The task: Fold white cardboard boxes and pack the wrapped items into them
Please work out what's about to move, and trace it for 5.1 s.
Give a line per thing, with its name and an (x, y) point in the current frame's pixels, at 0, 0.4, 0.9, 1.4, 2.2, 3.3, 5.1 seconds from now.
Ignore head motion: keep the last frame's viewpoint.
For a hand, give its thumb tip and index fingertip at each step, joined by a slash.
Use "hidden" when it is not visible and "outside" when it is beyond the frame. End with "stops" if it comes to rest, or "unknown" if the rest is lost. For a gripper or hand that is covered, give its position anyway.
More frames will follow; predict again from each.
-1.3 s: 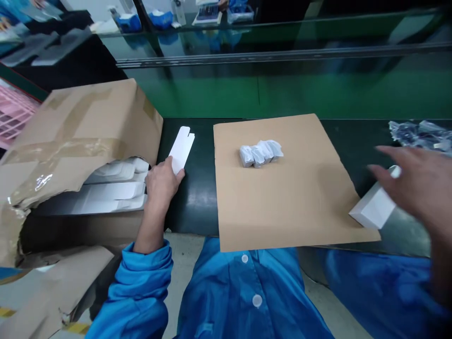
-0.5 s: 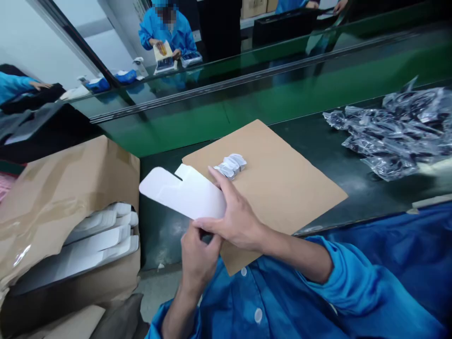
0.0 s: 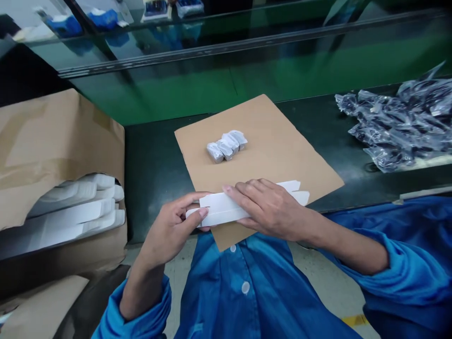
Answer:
white cardboard box: (244, 204) (243, 196) (220, 211) (226, 216) (225, 215) (209, 195) hidden
small wrapped item: (239, 140) (239, 140) (239, 140) (239, 140) (239, 140) (257, 159) hidden
left hand: (210, 208)/(216, 198) (200, 201)/(200, 184) (230, 194)/(208, 170) (232, 200)/(224, 186) (236, 204)/(215, 164) (221, 204)/(220, 183) unknown
right hand: (238, 215)/(224, 188) (244, 199)/(232, 180) (225, 212)/(218, 181) (231, 163)/(233, 173) (228, 192)/(222, 187) (256, 152)/(265, 146) unknown

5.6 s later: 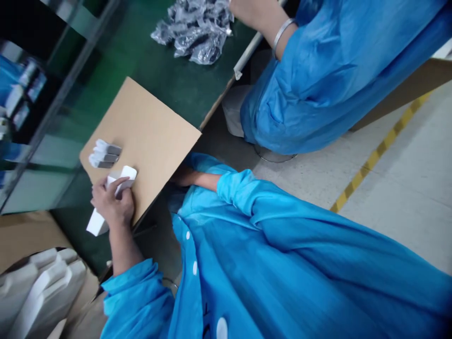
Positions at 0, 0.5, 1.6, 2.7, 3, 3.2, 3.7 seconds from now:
white cardboard box: (109, 201) (109, 205) (104, 206) (113, 201) (97, 209) stops
small wrapped item: hidden hidden (133, 148) (111, 177) (96, 180) (94, 183) (91, 181)
left hand: (128, 187)/(125, 180) (126, 190)/(129, 179) (122, 192)/(131, 184) (120, 193)/(122, 189) (114, 199)/(116, 192) (115, 199)/(116, 194) (122, 198)/(114, 191)
right hand: (167, 176)/(172, 171) (180, 181)/(178, 174) (143, 156)/(141, 146) (121, 177)/(112, 175) (120, 175)/(103, 176) (119, 176)/(106, 177) (113, 176)/(108, 176)

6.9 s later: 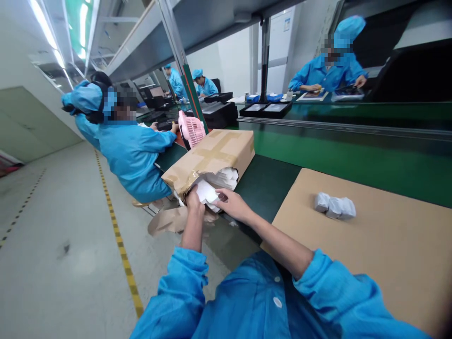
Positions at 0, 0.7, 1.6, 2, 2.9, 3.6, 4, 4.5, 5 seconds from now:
stack of flat white boxes: (208, 193) (287, 224) (289, 219) (309, 231) (323, 267) (331, 248) (344, 216) (285, 194) (259, 180)
thin stack of flat white boxes: hidden hidden hidden hidden (301, 236) (276, 220) (255, 186) (267, 187) (267, 187)
white paper band: hidden (278, 240) (279, 239) (275, 218) (277, 276) (368, 273) (304, 222) (307, 191) (307, 197)
right hand: (214, 202)/(213, 192) (294, 237)/(305, 208) (294, 235)/(318, 216) (326, 230)/(317, 213) (363, 294)/(316, 256) (339, 240)/(326, 239) (340, 219)/(348, 210) (292, 206)/(281, 188) (306, 172)/(302, 173)

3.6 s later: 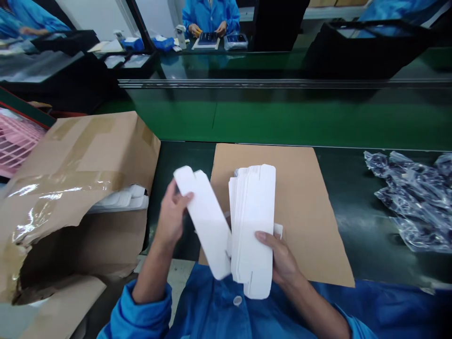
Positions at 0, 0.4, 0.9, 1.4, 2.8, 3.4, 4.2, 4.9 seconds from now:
stack of flat white boxes: (253, 228) (255, 195) (200, 198) (170, 185) (152, 181) stops
thin stack of flat white boxes: (205, 221) (175, 183) (169, 200) stops
white paper band: (278, 231) (229, 210) (222, 181) (225, 183) (202, 186) stops
white cardboard box: hidden hidden hidden hidden hidden (181, 190) (261, 246) (233, 230)
left hand: (192, 191)/(182, 176) (172, 160)/(172, 153) (179, 212)/(185, 190) (163, 168)/(166, 161) (162, 220)/(150, 204) (203, 242)/(192, 221) (228, 249)/(230, 237) (252, 251)/(204, 207)
right hand: (255, 231)/(247, 224) (252, 210)/(257, 188) (207, 219)/(190, 200) (213, 162)/(211, 161) (177, 163)/(184, 144) (185, 190)/(180, 187) (262, 255)/(250, 231) (249, 253)/(254, 228)

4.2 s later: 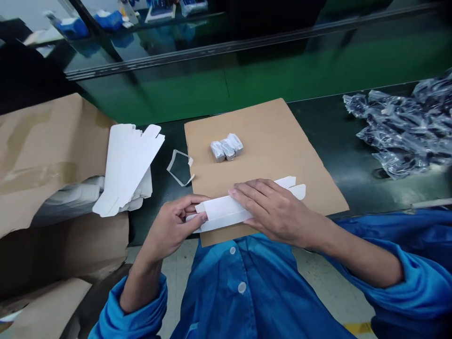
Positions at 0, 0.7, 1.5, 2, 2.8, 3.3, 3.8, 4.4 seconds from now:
white cardboard box: (244, 204) (207, 192) (227, 214) (225, 216) (226, 218) (225, 212) (216, 201) (240, 192)
left hand: (209, 215)/(211, 204) (227, 206)/(169, 176) (237, 216)/(223, 183) (235, 221)/(227, 196) (238, 219)/(201, 180) (234, 204)/(196, 177) (204, 198)/(175, 184) (238, 211)/(237, 185)
right hand: (247, 214)/(231, 193) (231, 214)/(228, 184) (232, 206)/(227, 189) (259, 150)/(246, 162) (229, 193)/(224, 194) (217, 223)/(216, 183) (234, 206)/(224, 195) (246, 151)/(232, 133)

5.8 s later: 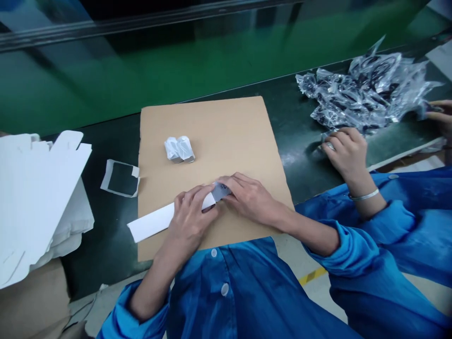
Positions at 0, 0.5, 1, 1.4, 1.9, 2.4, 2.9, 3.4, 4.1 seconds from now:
white cardboard box: (173, 216) (208, 198) (292, 163) (292, 163) hidden hidden hidden hidden hidden
white cardboard box: (46, 200) (46, 200) outside (185, 228) (204, 216) (148, 212) (176, 236) (179, 240) (195, 238)
left hand: (211, 208)/(217, 209) (214, 210)/(213, 192) outside (136, 269)/(72, 222) (157, 223)/(160, 216) (183, 223)/(111, 197) (192, 221)/(176, 201) (203, 219)/(155, 192) (204, 212)/(170, 182)
right hand: (222, 193)/(214, 183) (239, 177)/(237, 155) (243, 158)/(236, 140) (194, 229)/(206, 224) (206, 228)/(192, 205) (192, 233)/(178, 199) (187, 169)/(179, 170) (166, 212)/(174, 202) (188, 214)/(174, 200)

